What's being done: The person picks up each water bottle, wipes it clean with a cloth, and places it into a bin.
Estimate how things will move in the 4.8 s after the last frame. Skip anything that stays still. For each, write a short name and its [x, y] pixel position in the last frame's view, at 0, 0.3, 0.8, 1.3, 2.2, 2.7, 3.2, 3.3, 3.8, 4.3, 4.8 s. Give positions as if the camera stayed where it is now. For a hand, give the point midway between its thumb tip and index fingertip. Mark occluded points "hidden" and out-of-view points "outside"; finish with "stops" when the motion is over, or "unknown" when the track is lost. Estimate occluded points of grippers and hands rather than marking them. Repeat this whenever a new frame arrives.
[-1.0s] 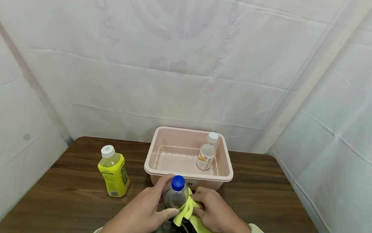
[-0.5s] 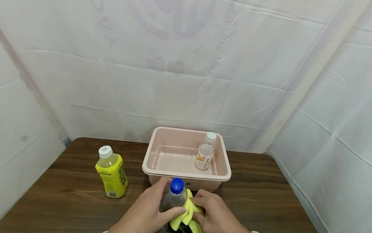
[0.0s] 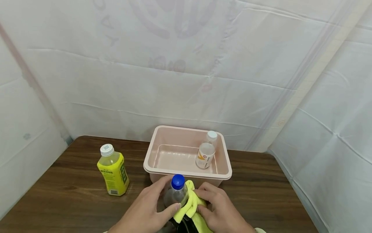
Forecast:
yellow cloth with black trim: [191, 207] [192, 204] [188, 198] [186, 220] [186, 222] [190, 209] [192, 210] [194, 208] [194, 199] [190, 211] [189, 217]
right hand: [185, 203] [186, 199] [181, 189] [181, 213] [178, 216] [186, 203] [189, 204] [190, 201] [188, 188] [187, 202] [187, 213]

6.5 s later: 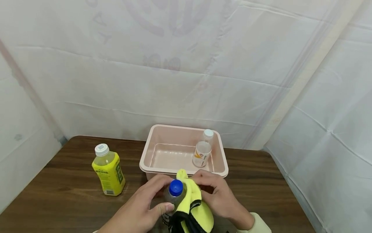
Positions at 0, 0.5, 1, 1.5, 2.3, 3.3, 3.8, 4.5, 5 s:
clear bottle with blue cap: [173, 204] [171, 207] [161, 202] [163, 202] stops
yellow cloth with black trim: [192, 206] [193, 218] [183, 220] [188, 220] [196, 218] stops
left hand: [172, 194] [167, 191] [156, 188] [158, 187] [162, 190] stops
right hand: [182, 192] [191, 213] [177, 225] [173, 229] [191, 198] [206, 173] [213, 166] [216, 160] [218, 156]

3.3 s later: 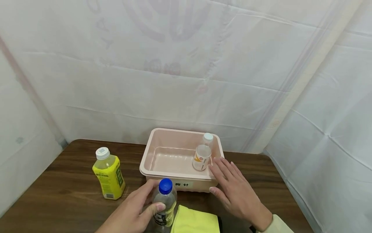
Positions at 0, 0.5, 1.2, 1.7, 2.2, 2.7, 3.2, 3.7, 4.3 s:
right hand: [205, 177] [212, 169] [215, 163] [218, 159] [218, 155] stops

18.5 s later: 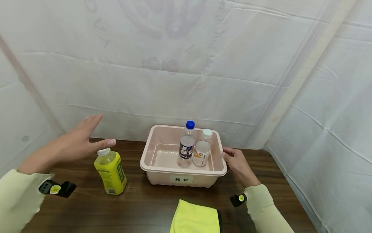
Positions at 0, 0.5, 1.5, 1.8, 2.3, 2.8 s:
left hand: [102, 127] [97, 137] [101, 165] [106, 168] stops

